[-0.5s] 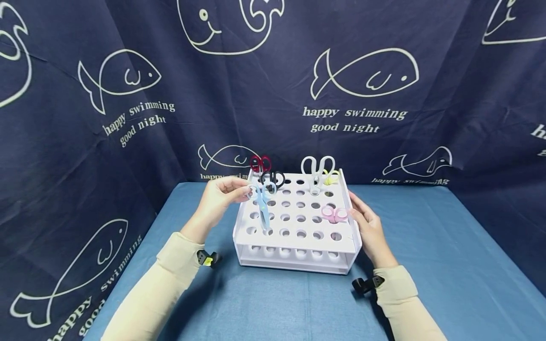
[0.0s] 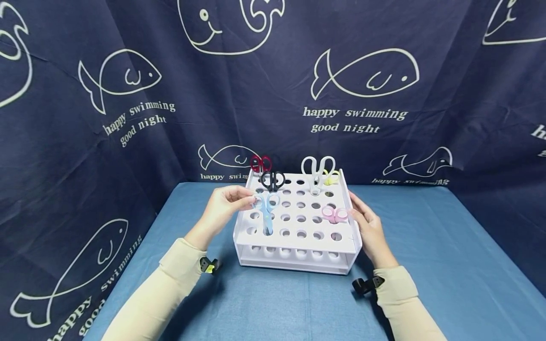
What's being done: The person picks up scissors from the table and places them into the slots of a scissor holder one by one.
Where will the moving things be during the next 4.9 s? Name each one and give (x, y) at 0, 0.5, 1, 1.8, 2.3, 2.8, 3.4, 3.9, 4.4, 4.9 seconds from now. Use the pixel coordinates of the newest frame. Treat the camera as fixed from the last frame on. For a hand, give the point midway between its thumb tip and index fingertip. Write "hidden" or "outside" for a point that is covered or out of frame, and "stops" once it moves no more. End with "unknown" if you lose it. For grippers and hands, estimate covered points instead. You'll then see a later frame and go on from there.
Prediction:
light blue scissors: (266, 209) (267, 215) (269, 219) (268, 223) stops
left hand: (260, 198) (262, 203) (265, 208) (264, 211) (264, 213) (264, 214) (263, 214) (263, 213) (263, 216) (264, 218)

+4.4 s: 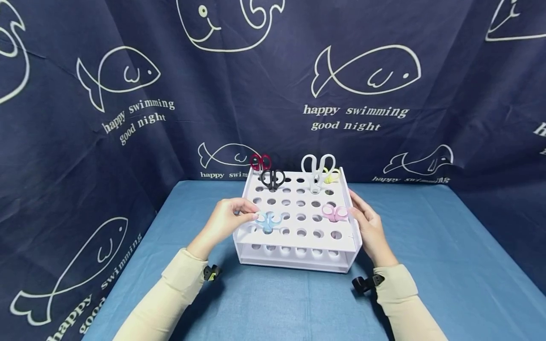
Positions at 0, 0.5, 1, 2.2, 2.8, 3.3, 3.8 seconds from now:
left hand: (263, 215) (264, 216) (264, 218) (262, 206) (256, 196) (249, 193) (240, 189)

